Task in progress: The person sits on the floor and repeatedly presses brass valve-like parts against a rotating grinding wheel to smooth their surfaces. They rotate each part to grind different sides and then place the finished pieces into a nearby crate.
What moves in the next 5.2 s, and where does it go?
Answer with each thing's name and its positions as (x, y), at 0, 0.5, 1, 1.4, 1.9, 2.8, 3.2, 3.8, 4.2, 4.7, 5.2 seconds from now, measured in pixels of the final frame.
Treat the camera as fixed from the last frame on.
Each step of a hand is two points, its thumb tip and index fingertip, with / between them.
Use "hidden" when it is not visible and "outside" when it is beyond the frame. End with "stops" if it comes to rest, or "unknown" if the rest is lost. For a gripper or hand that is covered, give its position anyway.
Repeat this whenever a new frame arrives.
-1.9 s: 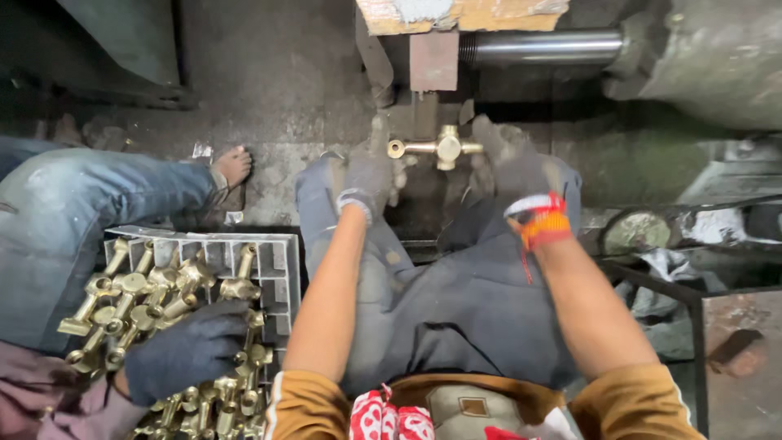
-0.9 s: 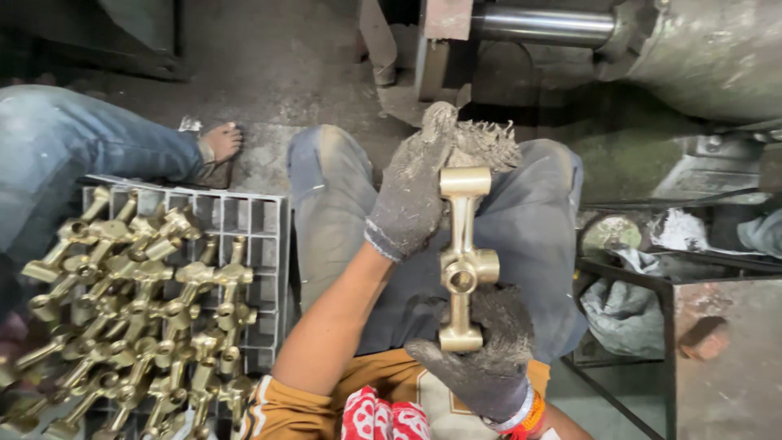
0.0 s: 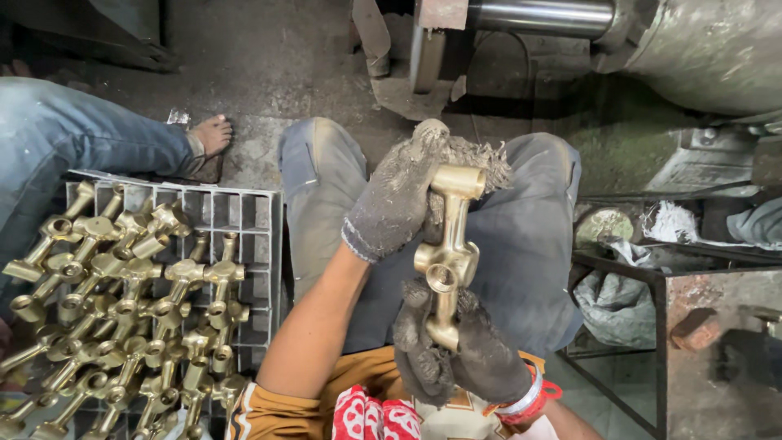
brass valve body: (448, 263) (443, 274) (441, 276) (441, 277) (454, 235) (440, 113) (441, 120) (438, 116) (427, 229) (430, 266) (433, 270)
left hand: (423, 183)/(437, 143) (421, 172)/(432, 150) (427, 176)/(432, 152) (426, 182)/(429, 153) (388, 173)/(397, 140) (380, 106)/(396, 129) (380, 102)/(391, 129) (379, 93)/(389, 124) (391, 146)/(402, 112) (401, 168)/(414, 133) (404, 177)/(421, 142)
right hand: (444, 319)/(410, 305) (437, 361)/(411, 306) (426, 361)/(419, 334) (422, 360)/(419, 336) (494, 273)/(465, 265) (471, 99)/(473, 97) (472, 127)/(468, 98) (467, 103)/(472, 117) (407, 302)/(433, 280) (402, 342)/(421, 324) (403, 342)/(423, 324)

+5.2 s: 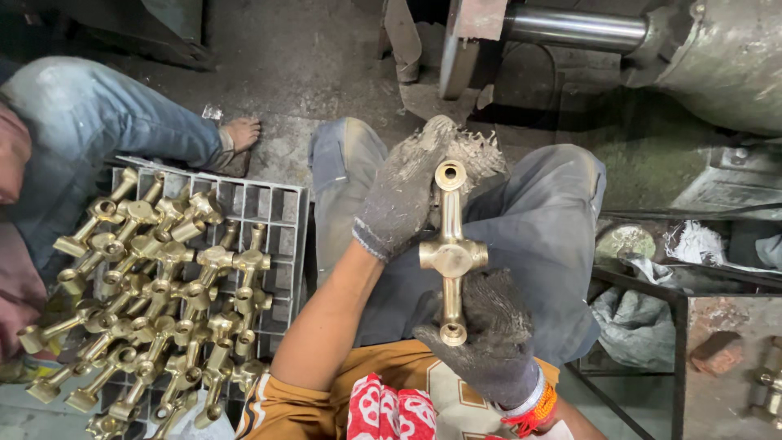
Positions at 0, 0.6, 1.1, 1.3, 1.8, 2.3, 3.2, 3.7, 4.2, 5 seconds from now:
brass valve body: (452, 257) (450, 261) (450, 262) (458, 252) (478, 115) (482, 121) (209, 192) (204, 192) (213, 207) (213, 207)
left hand: (428, 168)/(446, 134) (449, 170)/(453, 137) (439, 167)/(445, 138) (428, 162)/(436, 131) (415, 76)/(430, 105) (416, 88)/(432, 114) (214, 165)/(182, 170) (186, 171)/(155, 182) (235, 203)/(206, 224) (424, 146)/(439, 139)
right hand: (420, 324)/(442, 306) (417, 329)/(454, 286) (426, 324)/(461, 279) (440, 300)/(474, 270) (495, 105)/(502, 90) (487, 103)/(493, 90) (534, 156)/(527, 144) (528, 161)/(523, 155) (529, 159)/(522, 159) outside/(711, 146)

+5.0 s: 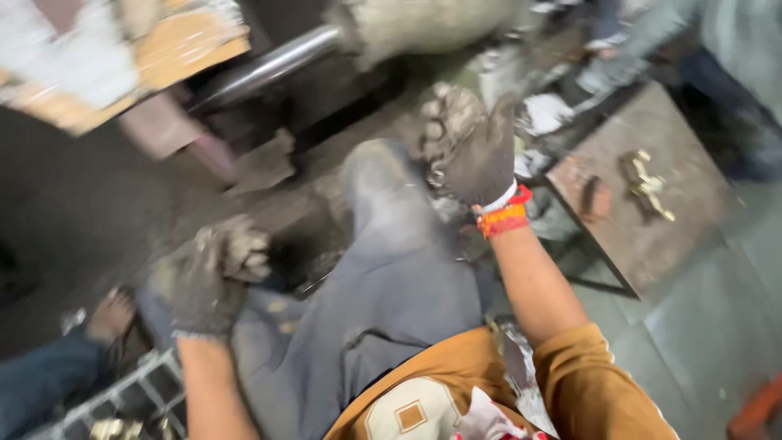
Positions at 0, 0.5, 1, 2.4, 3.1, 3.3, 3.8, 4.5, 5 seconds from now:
brass valve body: (646, 185) (659, 178) (666, 187) (214, 265) (207, 205) (186, 210) (188, 203) (189, 204) (172, 226)
reddish-brown polishing compound block: (595, 199) (595, 199) (595, 199) (595, 199) (549, 176) (405, 151) (199, 208) (236, 159) (560, 247)
left hand: (217, 244)/(234, 224) (240, 255)/(235, 224) (237, 247)/(235, 211) (219, 260)/(187, 233) (197, 216)/(172, 185) (186, 220)/(165, 189) (162, 199)/(165, 188) (196, 223)/(144, 191) (141, 217)/(154, 196)
right hand: (514, 100)/(449, 100) (650, 173)/(658, 179) (649, 212)/(660, 213) (504, 174)/(507, 167) (520, 165)/(530, 149) (359, 168)/(360, 145) (175, 204)/(178, 190) (212, 168)/(205, 140) (494, 207)/(510, 199)

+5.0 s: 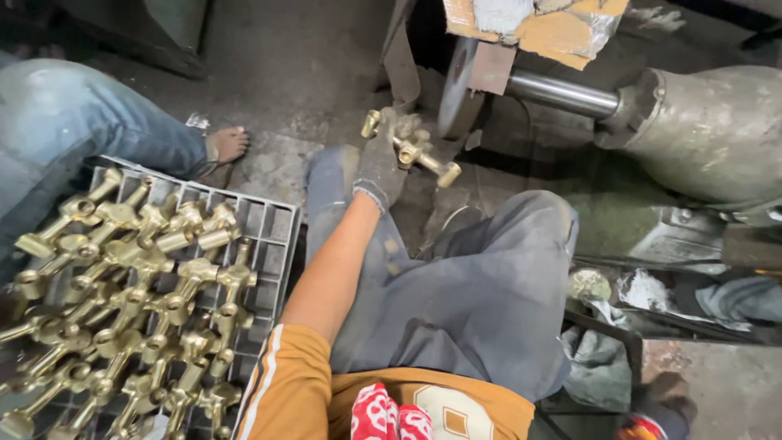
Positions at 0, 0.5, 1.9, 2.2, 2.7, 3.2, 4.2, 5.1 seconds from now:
brass valve body: (409, 152) (434, 157) (425, 111) (424, 110) (409, 105) (413, 159) (418, 110) (392, 249)
reddish-brown polishing compound block: (668, 394) (685, 386) stops
left hand: (389, 128)/(404, 119) (408, 146)/(420, 117) (406, 118)/(419, 97) (405, 116)/(412, 99) (396, 108)/(401, 102) (399, 142)/(406, 131) (406, 100)/(409, 98) (347, 275)/(362, 255)
right hand: (644, 320)/(663, 324) (547, 260)/(567, 229) (420, 147)/(414, 152) (422, 145)/(418, 151) (428, 140)/(418, 149) (448, 194)/(453, 165) (424, 142)/(416, 145) (449, 278)/(453, 247)

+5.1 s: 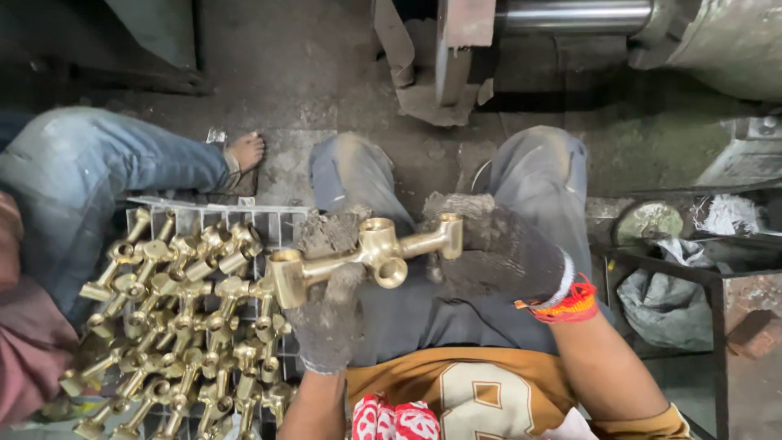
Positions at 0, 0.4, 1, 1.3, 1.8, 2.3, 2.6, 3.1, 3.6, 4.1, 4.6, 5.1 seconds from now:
brass valve body: (380, 252) (401, 281) (597, 207) (574, 214) (486, 118) (474, 128) (474, 135) (478, 127) (564, 245) (574, 212) (481, 104) (467, 122)
left hand: (345, 281)/(354, 260) (371, 292)/(371, 282) (480, 229)/(488, 201) (518, 258)/(509, 234) (474, 165)/(463, 162) (469, 140)/(462, 148) (466, 140)/(460, 148) (472, 152)/(460, 163) (472, 239)/(489, 221) (499, 249)/(495, 189) (467, 160)/(462, 155) (468, 138)/(461, 144)
right hand: (442, 275)/(436, 244) (484, 339)/(469, 287) (571, 220)/(575, 193) (555, 218)/(582, 168) (497, 125)/(487, 101) (476, 149)/(481, 135) (481, 170)/(490, 164) (478, 124)/(483, 128) (555, 265)/(596, 226) (540, 228)/(557, 208) (494, 108)/(482, 114) (463, 134)/(466, 119)

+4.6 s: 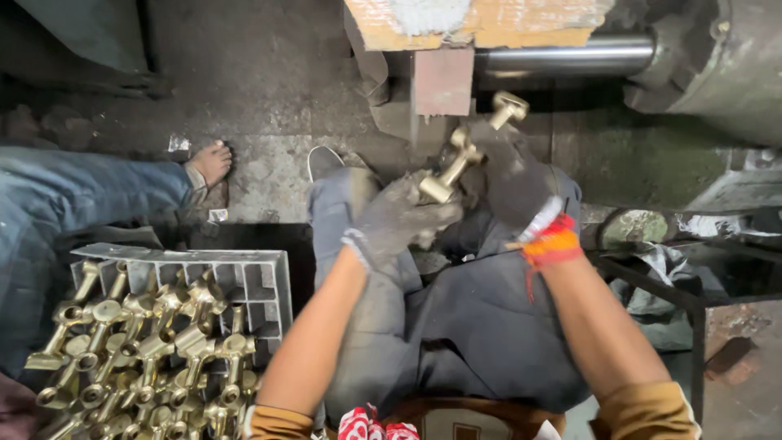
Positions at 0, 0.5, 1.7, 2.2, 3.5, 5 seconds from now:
brass valve body: (470, 145) (453, 148) (555, 326) (528, 390) (461, 171) (472, 162)
left hand: (455, 214)/(448, 206) (455, 176)/(447, 181) (470, 336)/(480, 307) (457, 334)/(477, 317) (397, 147)/(418, 167) (412, 152)/(436, 176)
right hand: (484, 148)/(471, 152) (448, 154)/(452, 137) (539, 342)/(596, 318) (505, 398)/(545, 377) (495, 175)/(495, 159) (499, 185)/(506, 150)

